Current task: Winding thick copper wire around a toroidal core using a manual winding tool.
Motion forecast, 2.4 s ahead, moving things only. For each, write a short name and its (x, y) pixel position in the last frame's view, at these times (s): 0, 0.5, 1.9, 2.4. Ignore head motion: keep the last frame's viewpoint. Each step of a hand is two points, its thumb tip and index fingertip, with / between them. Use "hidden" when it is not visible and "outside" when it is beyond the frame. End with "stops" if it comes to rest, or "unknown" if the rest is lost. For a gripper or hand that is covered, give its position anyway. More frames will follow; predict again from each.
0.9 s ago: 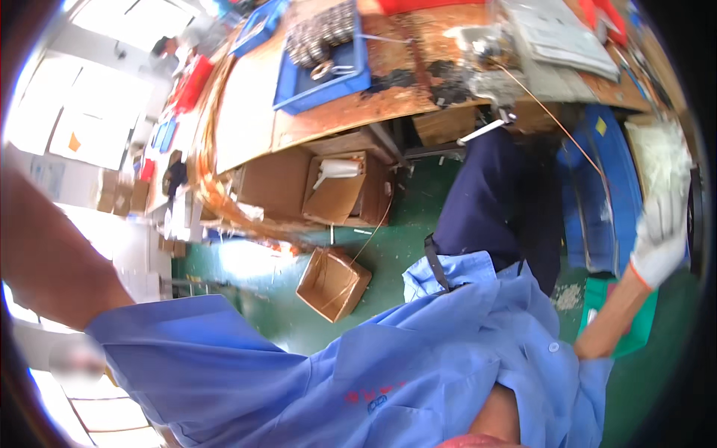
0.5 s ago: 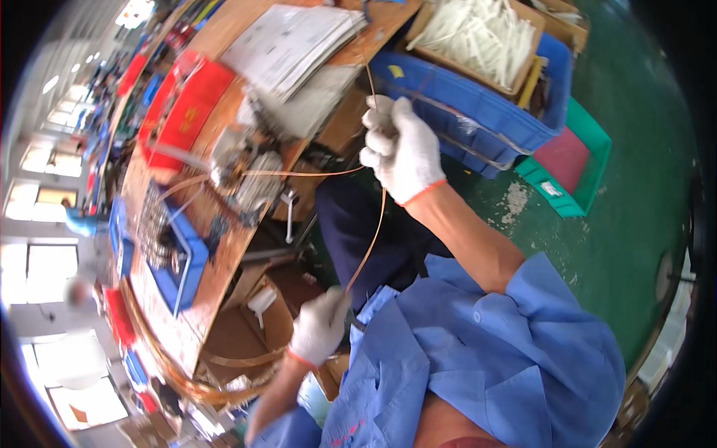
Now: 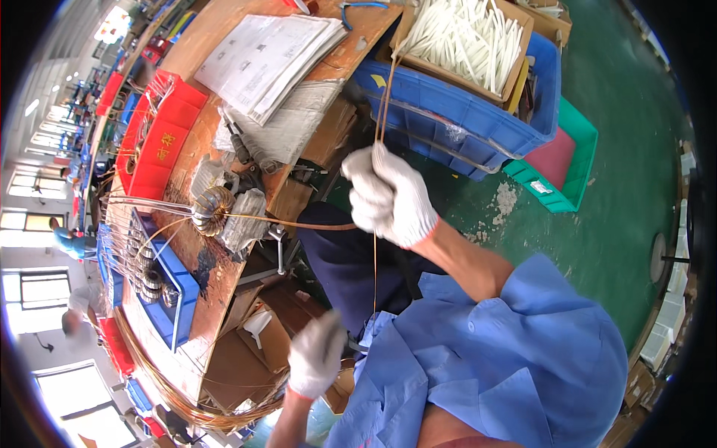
thick copper wire strand: (373, 224) (393, 173) (397, 130) (422, 153)
left hand: (333, 342)/(328, 329) (375, 99)/(391, 99) (256, 259)/(228, 262) (232, 202)/(215, 181)
right hand: (382, 143)/(353, 173) (398, 215)/(373, 256) (650, 228)/(652, 228) (529, 205)/(531, 195)

